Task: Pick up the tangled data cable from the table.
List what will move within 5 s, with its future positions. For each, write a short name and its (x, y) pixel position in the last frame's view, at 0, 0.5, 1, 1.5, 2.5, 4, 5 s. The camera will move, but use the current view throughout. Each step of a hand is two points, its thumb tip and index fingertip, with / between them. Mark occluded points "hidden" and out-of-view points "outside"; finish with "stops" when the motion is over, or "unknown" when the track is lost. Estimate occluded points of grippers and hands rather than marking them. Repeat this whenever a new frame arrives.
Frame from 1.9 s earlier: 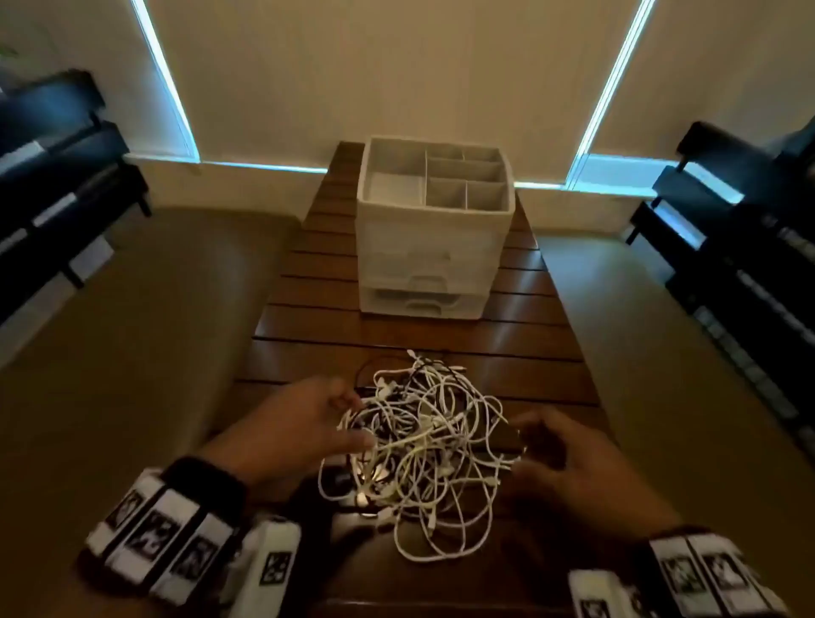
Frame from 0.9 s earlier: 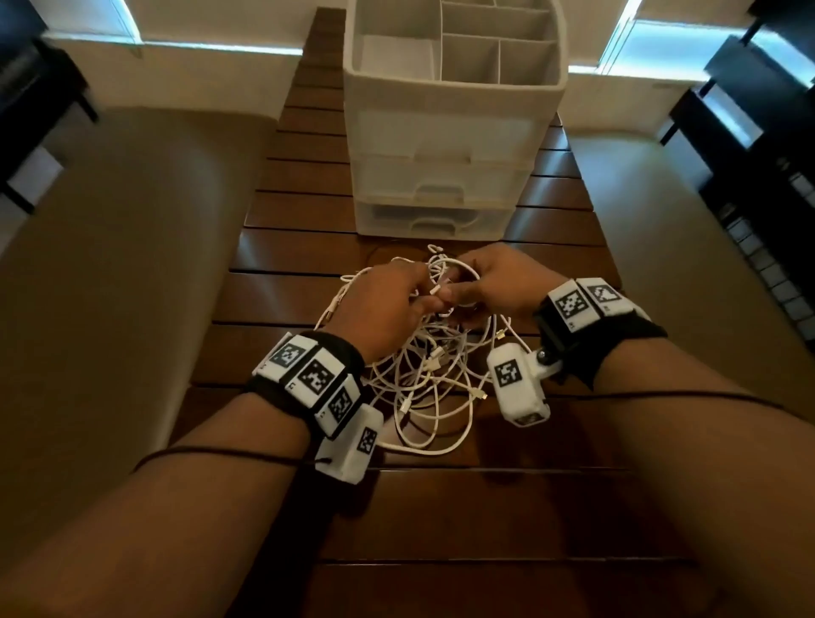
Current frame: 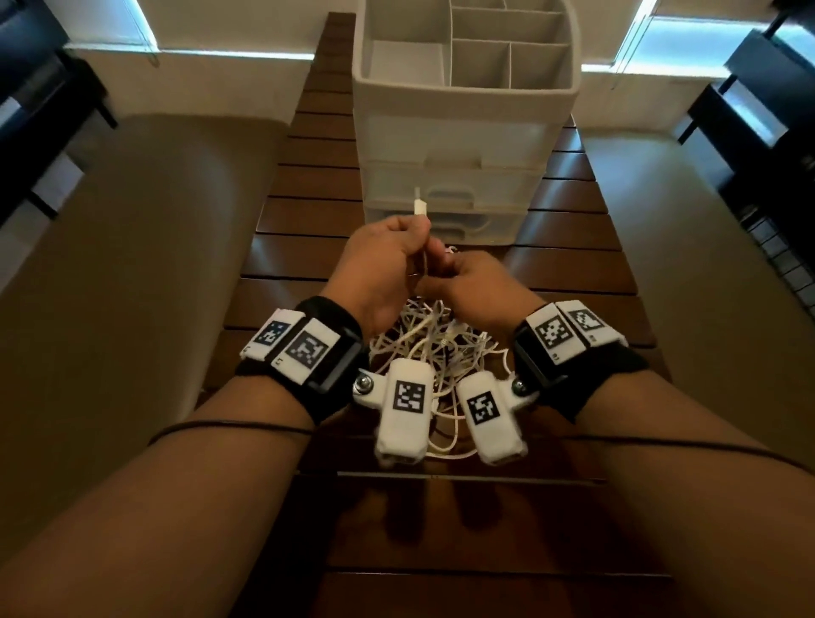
left hand: (422, 222)/(433, 232) (356, 179)/(361, 184) (440, 257)/(436, 269) (403, 254)/(408, 253) (474, 310)/(442, 283) (368, 254)/(365, 259) (383, 224)/(385, 251)
right hand: (414, 286)/(416, 291) (419, 294)/(426, 307) (435, 260)/(433, 261) (421, 273)/(420, 277) (435, 231)/(434, 237) (513, 167)/(508, 181) (435, 291)/(432, 301)

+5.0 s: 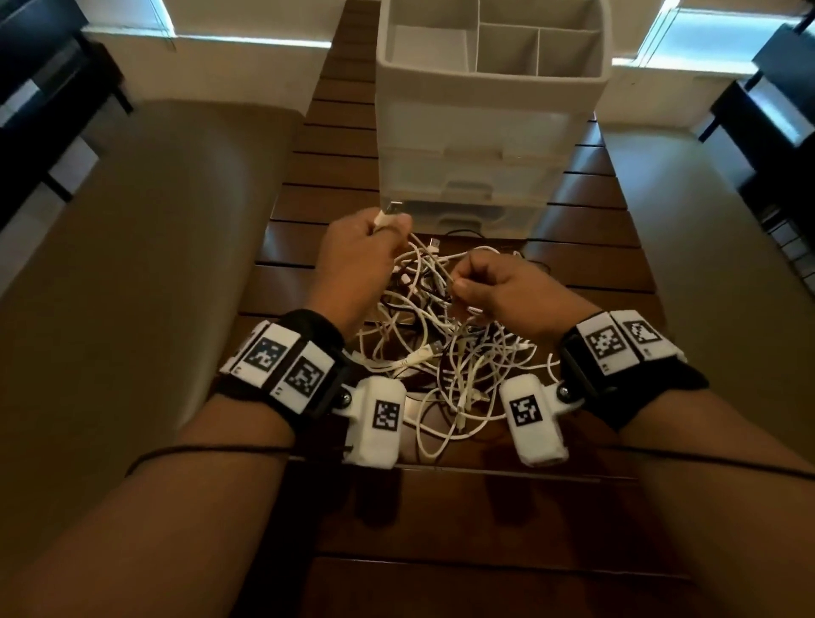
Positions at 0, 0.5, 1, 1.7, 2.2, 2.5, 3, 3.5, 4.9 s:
tangled bunch of white data cables: (446, 344) (456, 355) (477, 348) (480, 338) (462, 340) (481, 326) (469, 318) (453, 314) (461, 339)
left hand: (404, 212)/(405, 239) (351, 151)/(347, 211) (488, 333)/(459, 316) (458, 273)/(436, 281) (449, 192)/(464, 207) (467, 250)/(463, 235) (434, 261)/(425, 260) (430, 234)/(412, 259) (481, 212)/(481, 194)
right hand: (453, 282)/(450, 292) (454, 271)/(460, 275) (490, 246)/(486, 252) (499, 235)/(499, 242) (464, 277)/(460, 278) (494, 172)/(491, 182) (507, 140)/(502, 155) (518, 219)/(507, 193) (483, 247)/(473, 248)

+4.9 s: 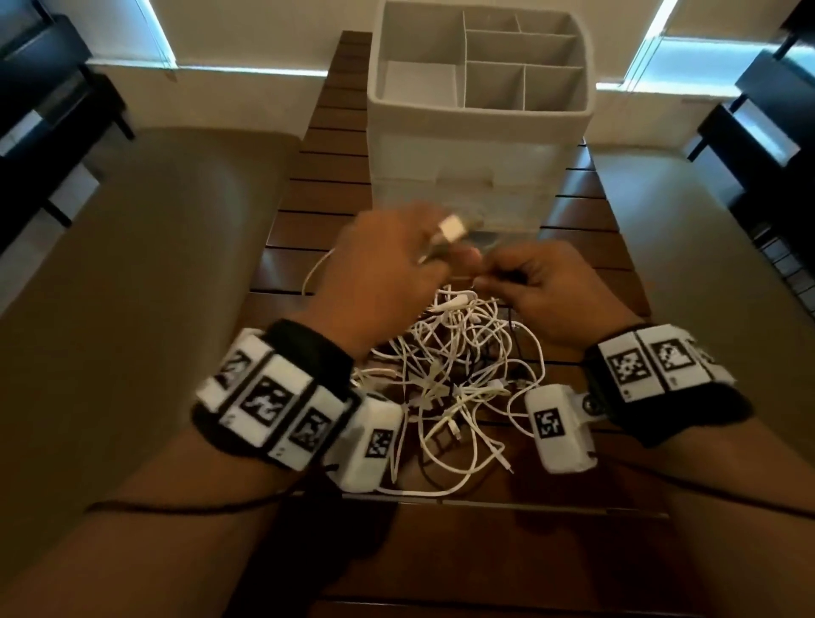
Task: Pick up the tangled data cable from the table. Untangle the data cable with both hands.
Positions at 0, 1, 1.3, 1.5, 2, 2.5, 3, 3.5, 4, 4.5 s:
tangled bunch of white data cables: (453, 372) (461, 369) (456, 366) (459, 368) (454, 370) (448, 367) (441, 371) (438, 374) (410, 387) (413, 387)
left hand: (470, 247)/(470, 228) (417, 294)/(417, 294) (446, 246)/(434, 227) (468, 271)/(451, 281) (412, 275)/(409, 297) (401, 275)/(380, 258) (377, 225)/(366, 257) (371, 230)/(361, 279) (328, 319)/(314, 360) (271, 269)/(262, 323)
right hand: (474, 278)/(464, 279) (523, 217)/(513, 226) (484, 240)/(480, 253) (465, 242)/(470, 244) (494, 240)/(488, 248) (503, 266)/(503, 277) (495, 297)/(498, 306) (475, 288)/(476, 294) (376, 298)/(361, 282) (367, 309)/(351, 294)

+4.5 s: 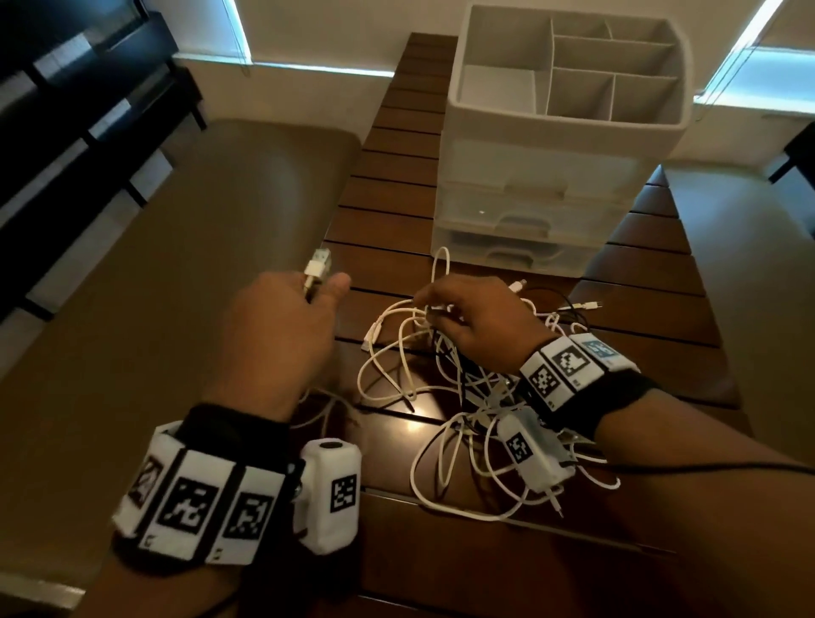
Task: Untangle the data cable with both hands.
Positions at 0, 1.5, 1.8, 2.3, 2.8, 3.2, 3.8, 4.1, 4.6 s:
tangled bunch of white data cables: (469, 395) (518, 390) (511, 404) (512, 405) (517, 395) (523, 396) (525, 399) (526, 396) (534, 391)
left hand: (343, 264)/(330, 316) (466, 234)/(494, 249) (480, 234)/(502, 271) (453, 166)/(461, 217) (479, 265)/(447, 295) (462, 283)/(454, 306) (452, 238)/(455, 254) (498, 272)/(493, 281) (443, 264)/(450, 263)
right hand: (426, 312)/(411, 295) (507, 293)/(517, 294) (486, 330)/(484, 324) (477, 334)/(490, 329) (471, 283)/(481, 283) (497, 298)/(498, 300) (498, 288)/(503, 296) (501, 295)/(508, 293) (521, 294)/(529, 293)

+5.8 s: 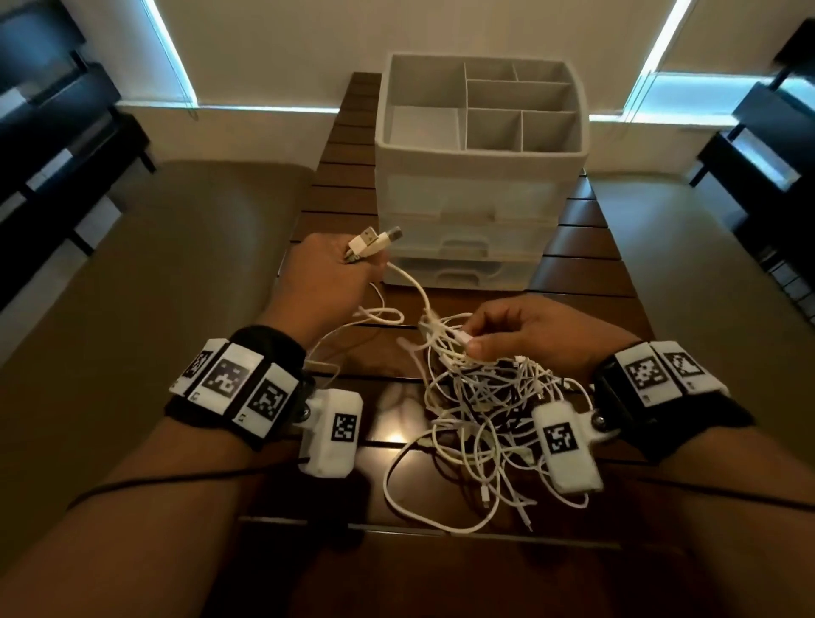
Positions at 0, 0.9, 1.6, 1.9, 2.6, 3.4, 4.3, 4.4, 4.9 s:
left hand: (388, 255)/(390, 273) (358, 261)/(356, 272) (390, 253)/(398, 268) (354, 264)/(350, 275) (356, 252)/(351, 265) (423, 299)/(426, 311) (344, 218)/(364, 224) (338, 209)/(357, 218) (372, 216)/(389, 230)
right hand: (467, 349)/(462, 348) (461, 312)/(471, 308) (451, 337)/(455, 340) (457, 301)/(458, 304) (472, 311)/(476, 317) (455, 318)/(454, 308) (468, 329)/(481, 317) (473, 339)/(491, 318) (445, 286)/(437, 279)

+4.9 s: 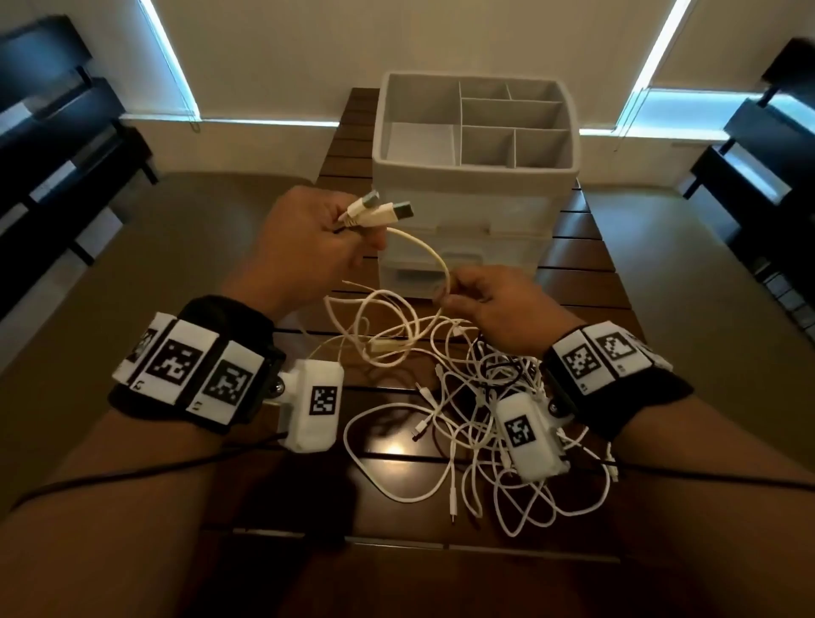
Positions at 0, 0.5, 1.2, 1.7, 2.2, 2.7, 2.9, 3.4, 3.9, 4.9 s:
tangled bunch of white data cables: (474, 410) (456, 424) (472, 413) (472, 404) (480, 411) (486, 410) (470, 421) (475, 429) (484, 422) (477, 425)
left hand: (368, 231)/(385, 244) (280, 157)/(272, 149) (269, 262)/(260, 269) (332, 225)/(334, 279) (380, 267)/(364, 289) (394, 263)/(403, 308) (418, 283)/(434, 311) (402, 265)/(414, 299) (409, 306)/(411, 309) (414, 301)/(413, 310)
right hand: (440, 299)/(433, 292) (416, 315)/(421, 320) (499, 301)/(489, 300) (480, 329)/(486, 338) (487, 340)/(494, 346) (487, 314)/(486, 319) (462, 307)/(462, 312) (423, 361)/(426, 375) (459, 327)/(468, 335) (445, 330)/(443, 329)

